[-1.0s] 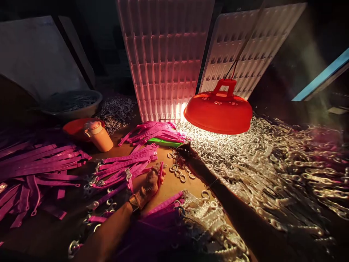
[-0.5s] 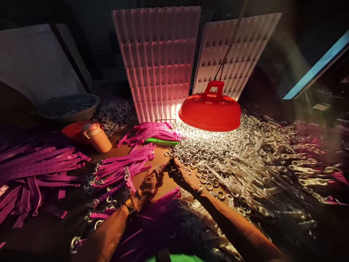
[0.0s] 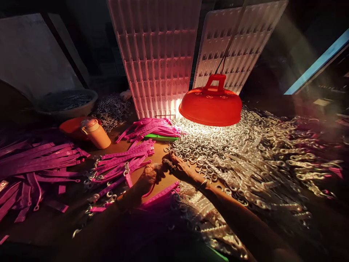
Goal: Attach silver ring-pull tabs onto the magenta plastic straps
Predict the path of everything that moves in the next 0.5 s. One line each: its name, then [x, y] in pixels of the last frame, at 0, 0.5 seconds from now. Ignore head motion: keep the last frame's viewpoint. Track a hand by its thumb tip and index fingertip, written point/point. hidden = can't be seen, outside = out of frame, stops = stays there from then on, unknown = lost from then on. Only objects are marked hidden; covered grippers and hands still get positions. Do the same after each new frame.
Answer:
silver ring-pull tab: [165, 159] [177, 196]
right hand: [164, 164]/[166, 163] [177, 214]/[173, 208]

